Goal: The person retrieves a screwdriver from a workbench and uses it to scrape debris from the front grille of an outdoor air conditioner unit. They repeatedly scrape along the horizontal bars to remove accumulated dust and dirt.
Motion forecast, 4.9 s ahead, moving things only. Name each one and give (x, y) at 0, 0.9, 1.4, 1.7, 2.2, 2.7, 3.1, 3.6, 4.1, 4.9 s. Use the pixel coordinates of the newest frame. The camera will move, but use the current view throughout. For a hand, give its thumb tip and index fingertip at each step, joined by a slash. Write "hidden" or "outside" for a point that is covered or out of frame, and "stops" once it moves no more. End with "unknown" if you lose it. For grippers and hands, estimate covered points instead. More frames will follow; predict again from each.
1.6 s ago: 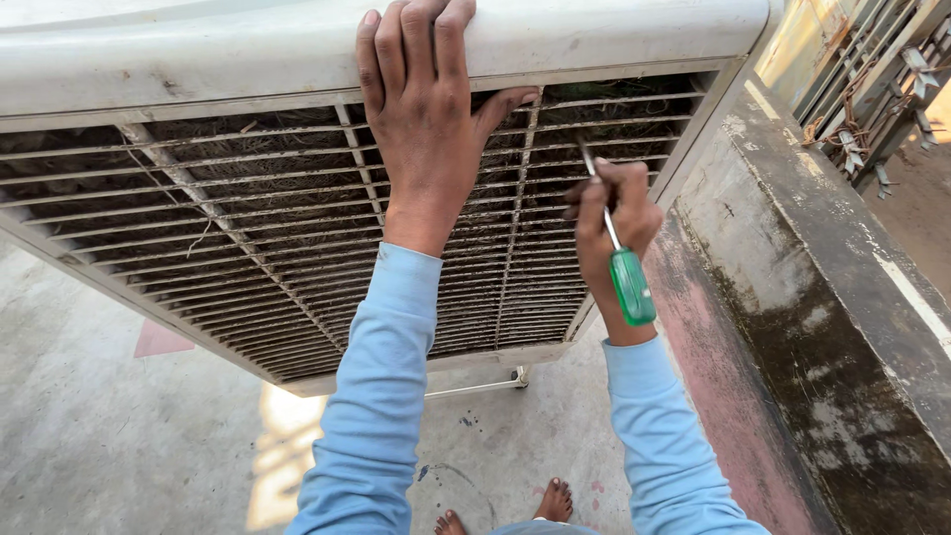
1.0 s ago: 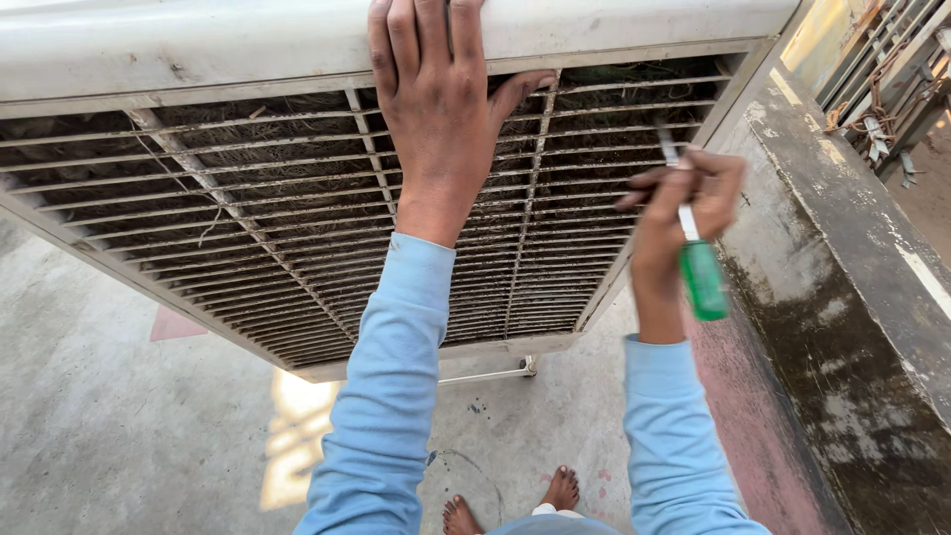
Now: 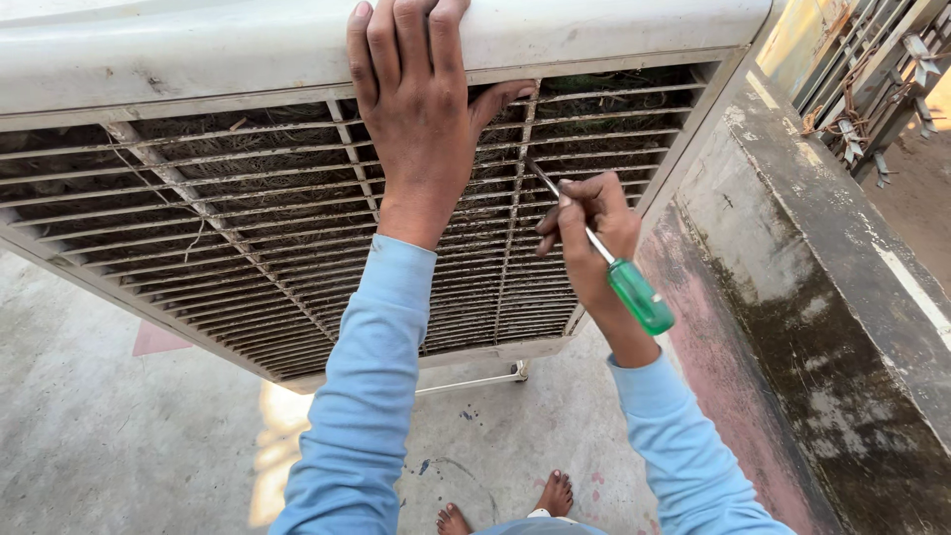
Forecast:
green-handled screwdriver: (603, 253) (726, 234) (773, 225) (620, 254) (699, 254) (709, 255) (614, 243) (708, 249) (652, 276) (653, 227)
left hand: (524, 92)/outside (523, 89)/outside (529, 84)/outside (525, 88)/outside (546, 86)/outside (530, 94)/outside (532, 93)/outside (537, 100)/(462, 10) (535, 99)/(454, 11) (530, 98)/outside
right hand: (580, 193)/(578, 196) (710, 167)/(699, 168) (735, 168)/(731, 164) (588, 202)/(589, 203) (671, 191)/(670, 193) (682, 192)/(683, 193) (584, 194)/(583, 193) (684, 193)/(679, 191) (621, 212)/(620, 210) (612, 184)/(605, 181)

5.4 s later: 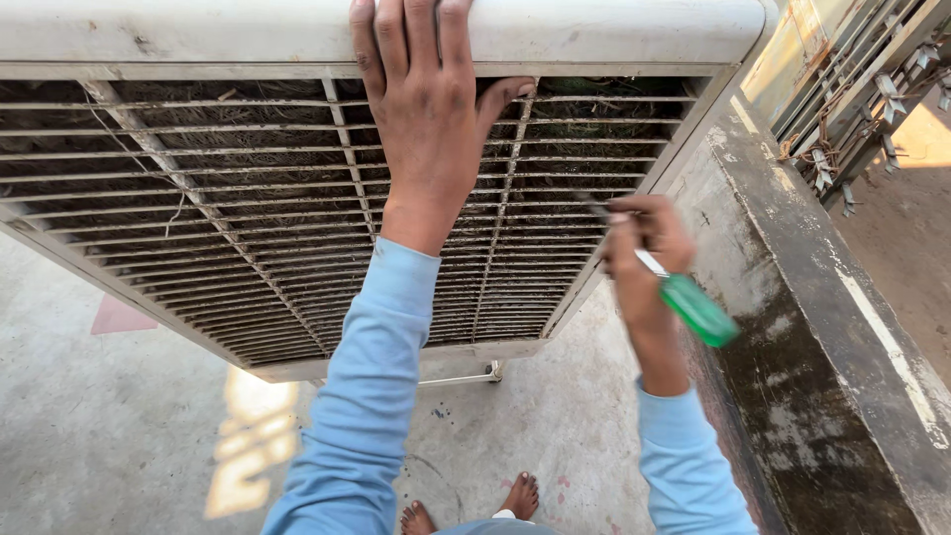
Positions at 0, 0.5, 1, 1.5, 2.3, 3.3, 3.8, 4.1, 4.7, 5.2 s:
green-handled screwdriver: (657, 269) (663, 270) (660, 263) (713, 254) (659, 266) (710, 251) (676, 258) (613, 272) (620, 284) (589, 276)
left hand: (538, 95)/outside (531, 119)/outside (530, 81)/outside (530, 90)/outside (532, 89)/outside (540, 111)/(624, 40) (488, 248)/(495, 213) (487, 251)/(497, 219) (491, 250)/(497, 217) (486, 254)/(488, 218)
right hand: (623, 217)/(615, 212) (630, 213)/(621, 204) (646, 203)/(646, 198) (685, 196)/(692, 183) (614, 213)/(603, 211) (680, 200)/(671, 196) (652, 208)/(644, 198) (595, 216)/(588, 211) (597, 232)/(587, 227) (564, 231)/(556, 227)

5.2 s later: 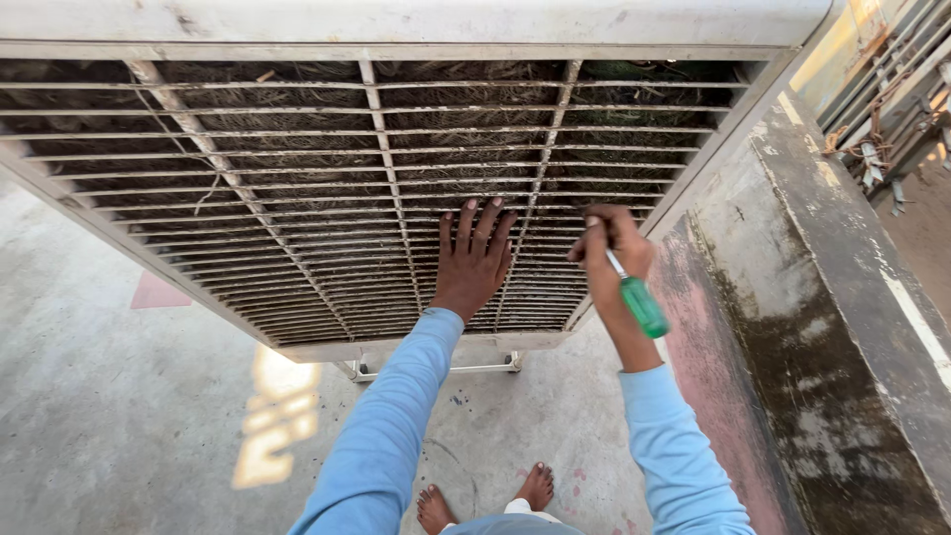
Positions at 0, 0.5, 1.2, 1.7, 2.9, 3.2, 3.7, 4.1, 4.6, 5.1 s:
green-handled screwdriver: (618, 269) (653, 293) (656, 250) (691, 219) (650, 234) (730, 229) (656, 274) (585, 285) (549, 296) (562, 323)
right hand: (595, 222)/(586, 217) (625, 232)/(616, 227) (614, 204)/(606, 197) (623, 195)/(615, 194) (614, 196)/(615, 200) (679, 187)/(673, 194) (623, 224)/(619, 230) (566, 245)/(567, 247) (542, 245)/(549, 245) (558, 270)/(558, 272)

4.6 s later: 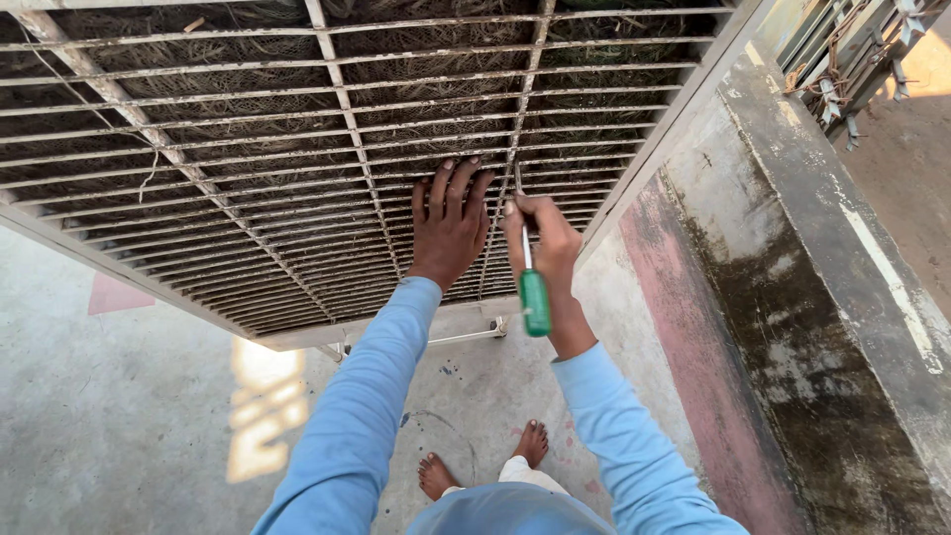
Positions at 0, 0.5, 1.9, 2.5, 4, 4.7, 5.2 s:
green-handled screwdriver: (528, 257) (543, 283) (632, 252) (603, 246) (656, 248) (587, 245) (580, 253)
right hand: (517, 205)/(523, 205) (534, 230)/(535, 232) (607, 206)/(602, 212) (583, 195)/(580, 205) (626, 196)/(618, 203) (560, 198)/(556, 205) (558, 204)/(554, 213)

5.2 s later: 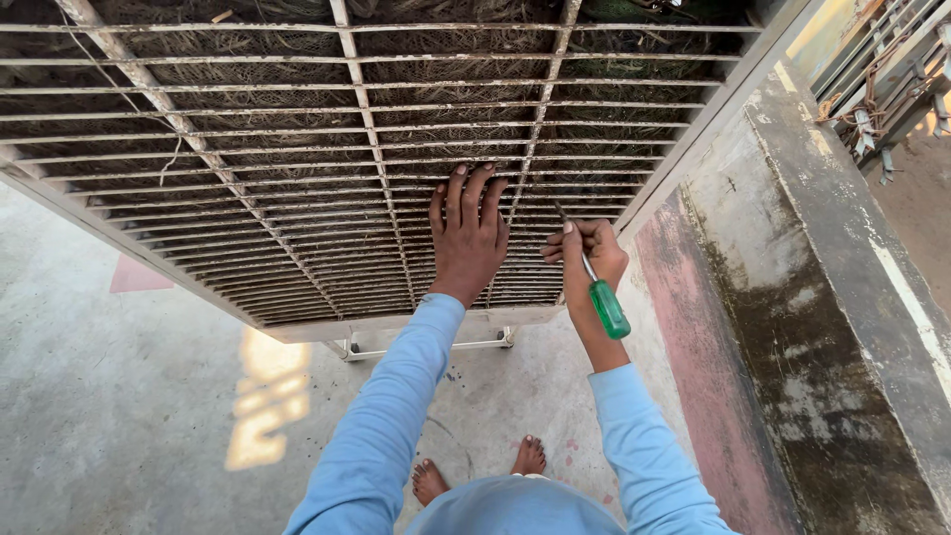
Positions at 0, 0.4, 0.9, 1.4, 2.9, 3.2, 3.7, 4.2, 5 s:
green-handled screwdriver: (591, 273) (662, 253) (580, 260) (581, 261) (634, 285) (608, 258) (592, 228) (676, 172) (680, 169)
left hand: (498, 216)/(499, 181) (491, 212)/(497, 181) (530, 227)/(492, 180) (524, 212)/(491, 180) (526, 222)/(501, 200) (529, 186)/(505, 154) (536, 121)/(514, 69) (508, 90)/(502, 64) (525, 120)/(526, 98)
right hand: (572, 222)/(568, 231) (633, 205)/(627, 214) (557, 215)/(555, 223) (555, 214)/(554, 222) (615, 227)/(607, 233) (585, 200)/(576, 211) (582, 160)/(581, 175) (599, 149)/(600, 146) (604, 138)/(610, 145)

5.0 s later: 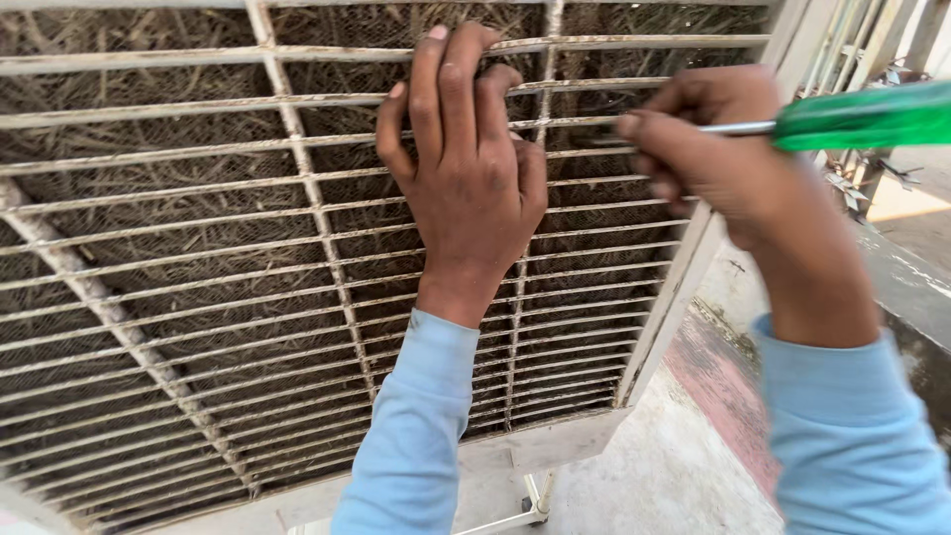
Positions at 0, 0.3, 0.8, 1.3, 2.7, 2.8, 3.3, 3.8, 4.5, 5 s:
green-handled screwdriver: (758, 128) (903, 140) (765, 238) (675, 237) (799, 227) (849, 215) (799, 190) (798, 200) (811, 178) (732, 197)
left hand: (511, 134)/(507, 93) (512, 129)/(510, 91) (501, 131)/(499, 89) (506, 127)/(496, 83) (508, 117)/(489, 44) (521, 111)/(488, 44) (531, 114)/(506, 59) (516, 124)/(493, 55) (531, 127)/(472, 60) (551, 124)/(455, 56)
right hand: (628, 122)/(636, 138) (771, 112)/(781, 125) (674, 174)/(674, 188) (605, 179)/(603, 194) (706, 166)/(706, 185) (748, 159)/(760, 173) (680, 160)/(692, 177) (690, 155)/(705, 167) (690, 166)/(692, 168) (626, 169)/(631, 174)

